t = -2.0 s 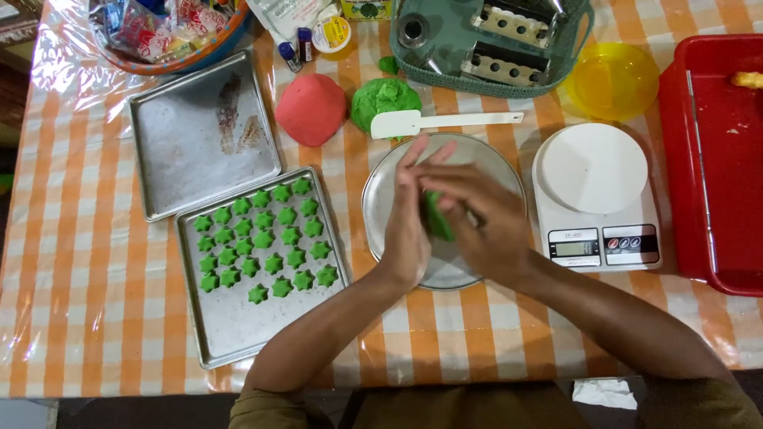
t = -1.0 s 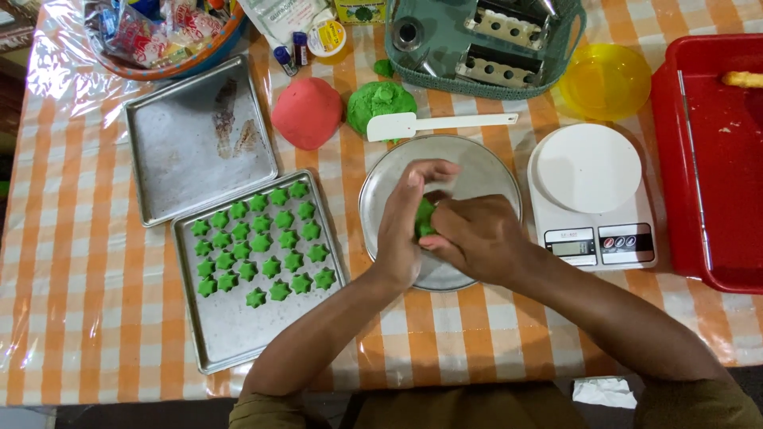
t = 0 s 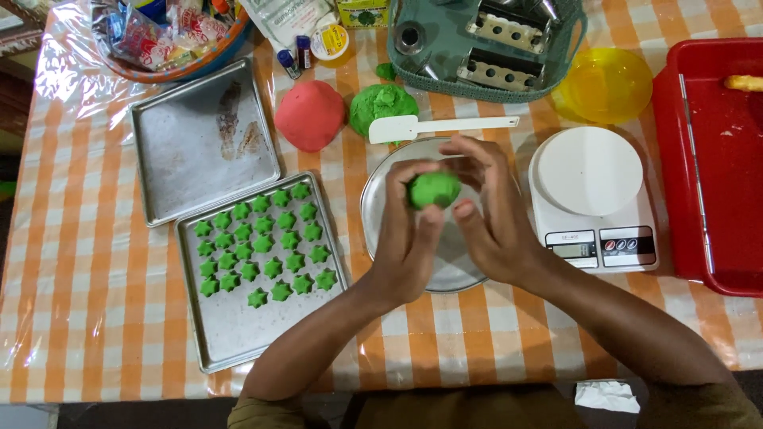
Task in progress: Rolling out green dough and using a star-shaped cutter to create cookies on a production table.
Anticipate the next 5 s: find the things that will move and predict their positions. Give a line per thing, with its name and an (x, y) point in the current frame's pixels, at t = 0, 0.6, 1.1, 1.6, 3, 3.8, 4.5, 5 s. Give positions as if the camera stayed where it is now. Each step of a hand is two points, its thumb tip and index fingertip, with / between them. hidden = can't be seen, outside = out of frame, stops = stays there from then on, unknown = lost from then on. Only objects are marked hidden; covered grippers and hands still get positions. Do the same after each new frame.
small piece of green dough: (434, 189) (472, 207) (481, 217) (435, 159) (464, 193) (435, 207) (448, 217) (419, 228)
left hand: (433, 212)/(439, 163) (464, 217)/(456, 226) (494, 239)/(459, 226) (429, 183)/(425, 177) (458, 207)/(445, 183) (475, 224)/(429, 140) (435, 211)/(453, 164) (421, 242)/(366, 130)
right hand: (460, 204)/(452, 136) (469, 196)/(463, 186) (498, 144)/(470, 184) (443, 212)/(453, 134) (460, 199)/(443, 161) (445, 218)/(445, 194) (462, 225)/(466, 165) (426, 245)/(414, 177)

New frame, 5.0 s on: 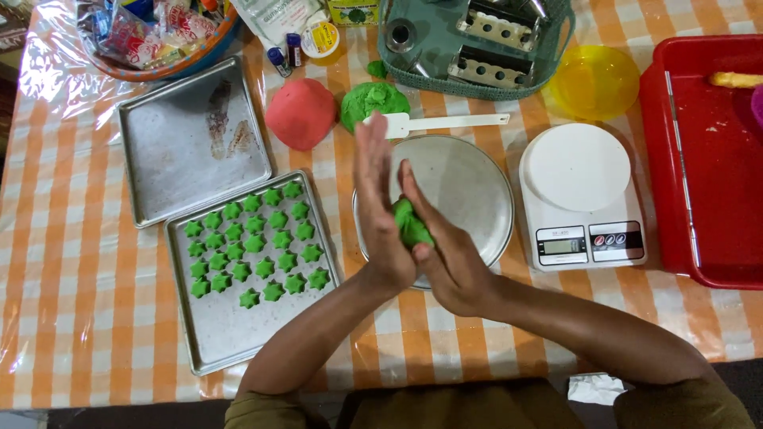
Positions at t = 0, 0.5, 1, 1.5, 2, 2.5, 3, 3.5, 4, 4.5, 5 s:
small piece of green dough: (410, 225) (443, 210) (400, 177) (418, 236) (444, 245) (456, 224) (413, 191) (457, 253) (440, 265) (430, 239) (419, 226)
left hand: (412, 239)/(356, 127) (478, 283)/(429, 187) (425, 180)/(408, 135) (457, 222)/(449, 243) (475, 238)/(454, 228) (484, 240)/(477, 200) (410, 204)/(431, 182) (463, 240)/(471, 212) (409, 184)/(415, 148) (414, 235)/(398, 136) (380, 198)/(396, 122)
right hand: (418, 242)/(405, 174) (447, 180)/(419, 190) (429, 253)/(408, 137) (482, 161)/(424, 161) (472, 202)/(435, 227) (488, 186)/(458, 221) (469, 219)/(415, 189) (492, 176)/(438, 130) (407, 301)/(416, 197) (442, 259)/(428, 166) (431, 287)/(432, 169)

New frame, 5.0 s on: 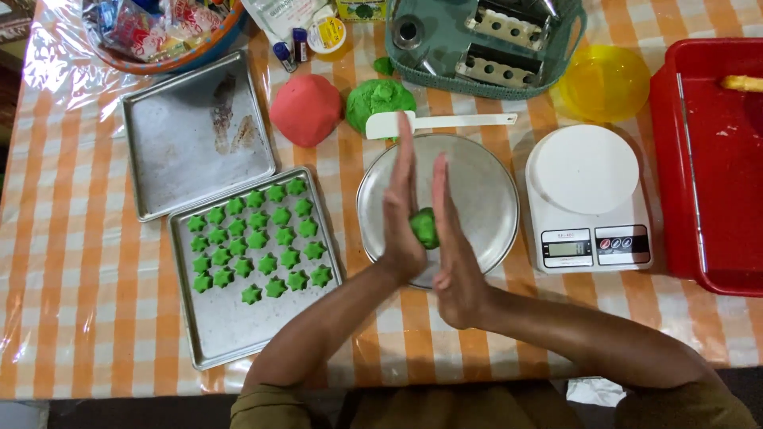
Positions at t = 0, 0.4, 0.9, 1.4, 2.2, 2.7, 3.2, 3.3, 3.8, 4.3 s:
small piece of green dough: (424, 228) (421, 215) (457, 163) (457, 183) (457, 223) (428, 231) (473, 215) (436, 229) (470, 214) (431, 233)
left hand: (386, 199)/(403, 121) (403, 181)/(415, 127) (429, 164)/(459, 163) (408, 179)/(399, 114) (438, 222)/(446, 147) (398, 227)/(399, 121) (440, 256)/(451, 145) (398, 189)/(410, 93) (445, 274)/(443, 159) (385, 211)/(404, 100)
right hand: (436, 290)/(439, 169) (411, 249)/(420, 163) (457, 155)/(450, 128) (425, 216)/(419, 172) (494, 244)/(450, 136) (493, 200)/(459, 88) (481, 156)/(490, 75) (483, 296)/(460, 164) (529, 159)/(488, 64) (470, 291)/(446, 168)

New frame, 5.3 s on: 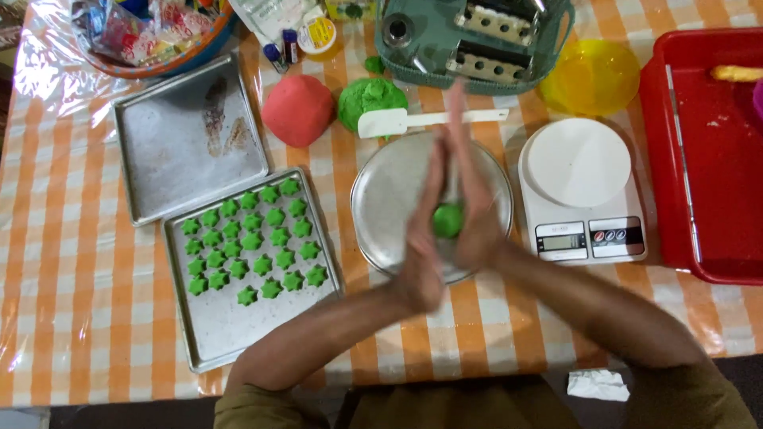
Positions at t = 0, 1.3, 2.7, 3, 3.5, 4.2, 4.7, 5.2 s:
small piece of green dough: (447, 220) (431, 194) (421, 205) stops
steel rolling pin: hidden hidden (651, 85) (433, 192) (426, 208) (431, 230) (428, 225) (427, 223)
left hand: (414, 250)/(436, 142) (450, 198)/(443, 171) (412, 198)/(402, 190) (418, 207)/(413, 170) (394, 227)/(388, 207) (406, 247)/(393, 242) (406, 241)/(396, 231) (400, 238)/(398, 228)
right hand: (467, 211)/(452, 98) (497, 104)/(481, 95) (635, 166)/(624, 167) (484, 204)/(469, 177) (461, 210)/(458, 191) (471, 233)/(461, 218) (465, 225)/(458, 213) (466, 226)/(458, 206)

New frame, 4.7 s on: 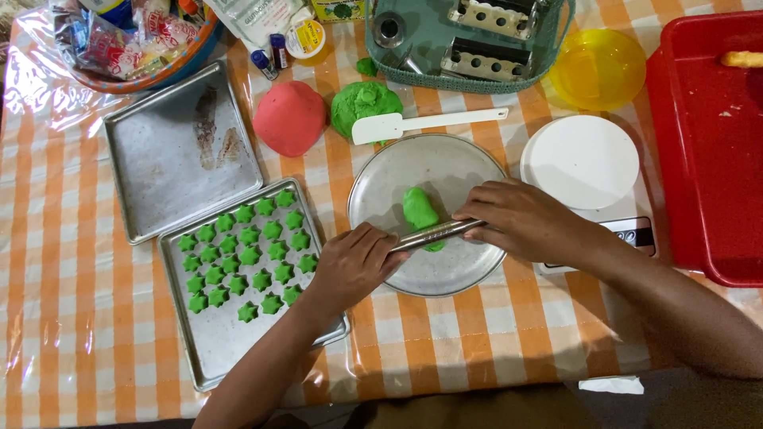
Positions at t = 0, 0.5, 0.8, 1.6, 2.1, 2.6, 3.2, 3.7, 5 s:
steel rolling pin: (429, 235) (428, 233) (424, 226) (421, 216) (419, 214) (421, 211) (419, 200) (418, 194) (409, 176)
left hand: (407, 252)/(396, 242) (401, 249)/(398, 239) (402, 245)/(394, 228) (396, 232)/(387, 219) (397, 232)/(388, 219) (395, 232)/(388, 218) (391, 224)/(381, 203) (387, 216)/(380, 200) (398, 196)/(361, 151)
right hand: (468, 234)/(460, 222) (469, 235)/(459, 214) (463, 224)/(453, 209) (461, 213)/(460, 202) (462, 212)/(462, 200) (461, 214)/(458, 193) (455, 205)/(452, 180) (455, 193)/(454, 181) (427, 182)/(430, 131)

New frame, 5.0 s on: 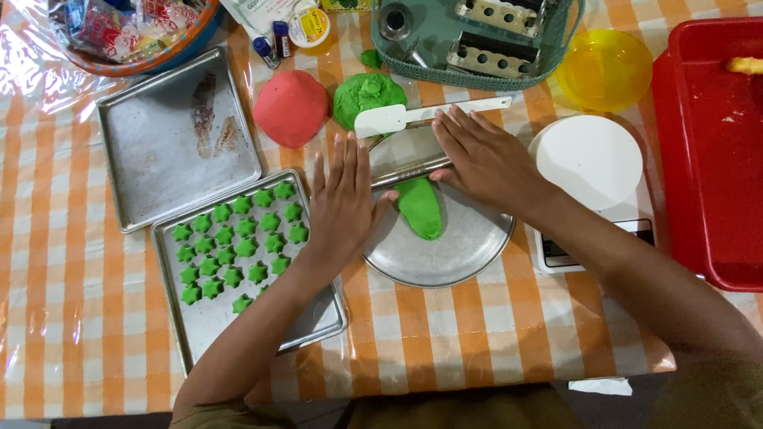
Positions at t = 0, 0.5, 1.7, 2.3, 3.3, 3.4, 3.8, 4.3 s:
steel rolling pin: (411, 170) (417, 186) (427, 216) (434, 235) (424, 206) (422, 204) (419, 195) (411, 186)
left hand: (400, 191)/(364, 144) (412, 233)/(369, 172) (425, 285)/(385, 214) (430, 329)/(396, 251) (415, 243)/(373, 187) (414, 233)/(370, 181) (402, 196)/(350, 147) (391, 171)/(339, 125)
right hand: (430, 177)/(434, 125) (440, 221)/(446, 156) (449, 260)/(456, 191) (468, 292)/(469, 219) (431, 225)/(441, 161) (427, 216)/(439, 155) (422, 192)/(433, 143) (416, 167)/(432, 136)

